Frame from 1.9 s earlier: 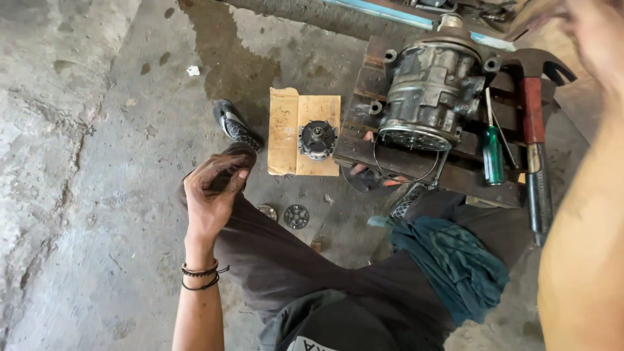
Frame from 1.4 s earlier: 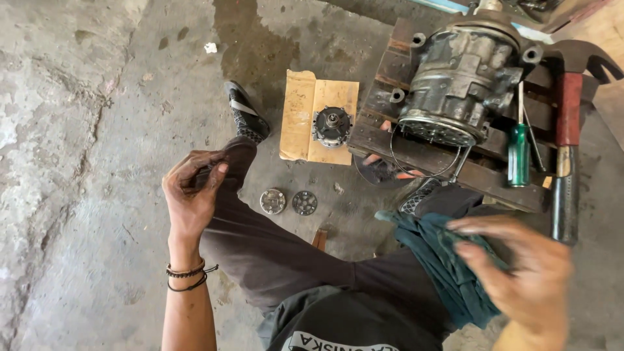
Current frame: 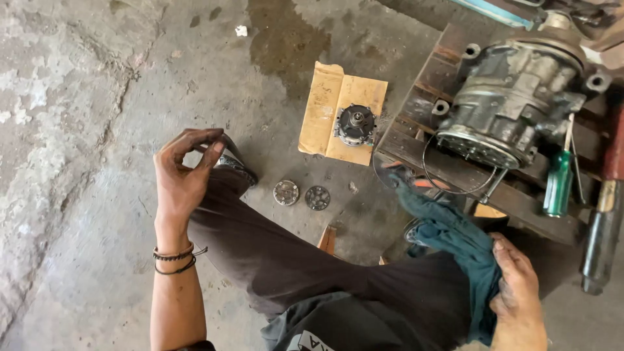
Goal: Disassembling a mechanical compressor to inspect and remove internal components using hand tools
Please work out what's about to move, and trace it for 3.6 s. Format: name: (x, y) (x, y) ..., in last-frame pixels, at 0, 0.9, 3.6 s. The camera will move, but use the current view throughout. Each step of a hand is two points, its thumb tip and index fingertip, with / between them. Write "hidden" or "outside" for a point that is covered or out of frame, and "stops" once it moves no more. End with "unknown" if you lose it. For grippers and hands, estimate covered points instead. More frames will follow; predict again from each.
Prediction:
teal cloth rag: (460, 249) (341, 201) (357, 245)
left hand: (224, 149)/(222, 133) (318, 192)/(329, 185) (140, 73)/(140, 75)
right hand: (500, 247)/(490, 236) (366, 241)/(364, 219) (381, 247)/(387, 248)

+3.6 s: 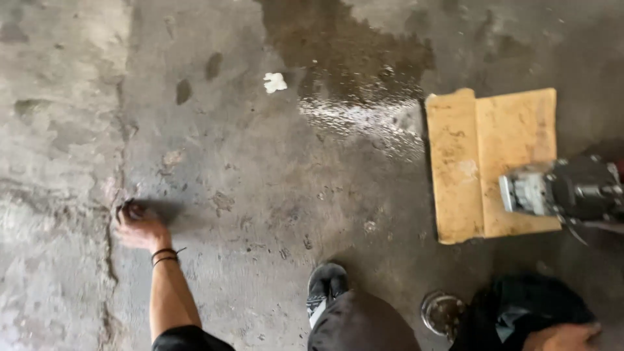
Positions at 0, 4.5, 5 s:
teal cloth rag: (527, 307) outside outside
round metal compressor end cover: (444, 312) (393, 257) (391, 256)
right hand: (572, 307)/(567, 296) (369, 250)/(402, 242) (368, 251)/(403, 245)

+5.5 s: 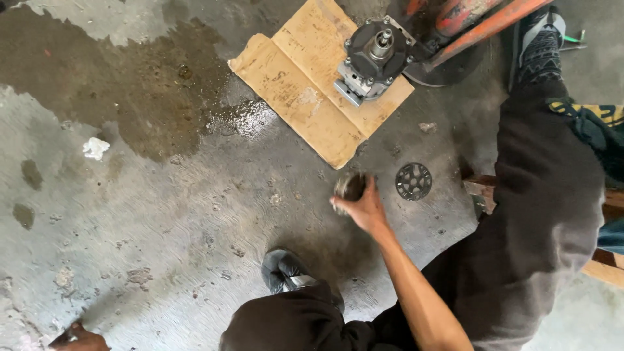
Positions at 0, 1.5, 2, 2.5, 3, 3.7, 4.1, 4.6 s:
round metal compressor end cover: (348, 192) (329, 149) stops
black perforated gasket plate: (413, 181) (413, 181) (413, 181) (413, 181) (413, 181) (413, 181) (408, 186) (401, 192)
small metal parts: hidden hidden hidden hidden (344, 199) (340, 200) (333, 193) (332, 194)
left hand: (66, 317)/(49, 332) (311, 212)/(311, 199) (333, 209)/(336, 196) (351, 207)/(346, 191) (351, 211)/(344, 192) (333, 191)/(336, 190) (328, 191)/(329, 187) (326, 191)/(328, 187)
right hand: (330, 204)/(358, 173) (349, 188)/(368, 171) (348, 189)/(362, 181) (349, 181)/(364, 175) (343, 188)/(353, 186) (339, 191)/(341, 192) (389, 192)/(433, 192) (389, 196)/(422, 197)

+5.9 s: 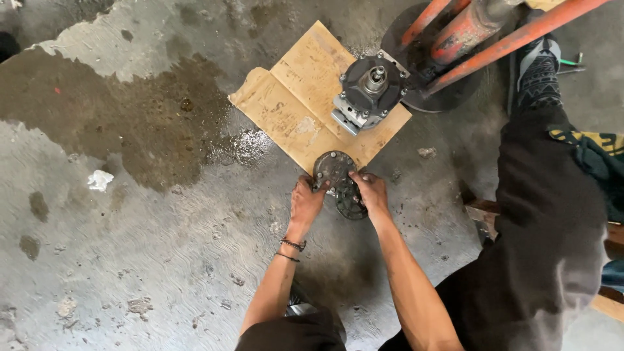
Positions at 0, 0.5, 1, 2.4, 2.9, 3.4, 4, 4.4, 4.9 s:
round metal compressor end cover: (334, 172) (341, 175) (347, 191) (355, 184) (358, 181) (367, 181) (314, 191) (264, 196) (249, 209)
black perforated gasket plate: (352, 202) (358, 210) (369, 213) hidden hidden hidden (342, 217) (341, 203) (336, 196)
left hand: (329, 182)/(312, 182) (339, 191)/(327, 187) (318, 208)/(322, 200) (318, 195)/(324, 194) (323, 200)/(311, 133) (298, 199)/(293, 147) (294, 186)/(303, 188) (242, 199)/(251, 203) (227, 213)/(237, 216)
right hand: (353, 174)/(357, 182) (349, 181)/(356, 180) (352, 190)/(357, 165) (375, 175)/(372, 175) (385, 178)/(376, 180) (393, 177)/(387, 183) (329, 199)/(334, 171) (356, 178)/(343, 180) (357, 180)/(348, 177)

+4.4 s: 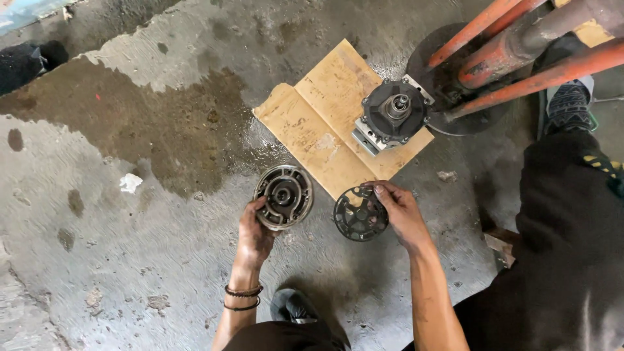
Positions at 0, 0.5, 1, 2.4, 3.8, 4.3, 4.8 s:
round metal compressor end cover: (283, 197) (267, 208) (245, 210) (182, 178) (466, 244) (553, 210) outside
black perforated gasket plate: (361, 213) (356, 206) (385, 195) (424, 208) (514, 150) outside outside
left hand: (261, 197)/(269, 201) (245, 210)/(255, 213) (224, 207)/(236, 205) (86, 162)/(138, 116) (505, 278)/(476, 238) (599, 240)/(564, 208) outside
right hand: (377, 187)/(363, 187) (378, 189)/(368, 185) (400, 189)/(398, 176) (426, 200)/(420, 200) (522, 141)/(506, 138) outside outside

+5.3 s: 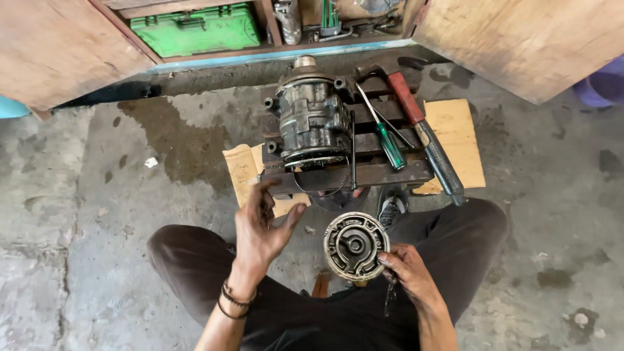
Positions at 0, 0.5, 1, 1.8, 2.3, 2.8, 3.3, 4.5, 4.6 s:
round metal compressor end cover: (357, 246) (379, 252) (386, 248) (399, 111) (388, 108) (381, 111) stops
black perforated gasket plate: (390, 294) (413, 306) (425, 304) (442, 163) (438, 152) (440, 155) (399, 110) (382, 116) (382, 116)
left hand: (305, 205)/(283, 179) (296, 168)/(280, 137) (297, 166)/(290, 134) (293, 166)/(290, 138) (291, 164)/(289, 140) (289, 165)/(286, 140) (290, 166)/(287, 140) (288, 169)/(286, 146) (288, 170)/(286, 146)
right hand: (379, 258)/(371, 258) (404, 266)/(402, 272) (415, 264)/(407, 266) (433, 113)/(438, 125) (418, 110)/(426, 127) (420, 109)/(442, 134) (412, 88)/(414, 83) (321, 186)/(328, 179) (319, 182)/(326, 176)

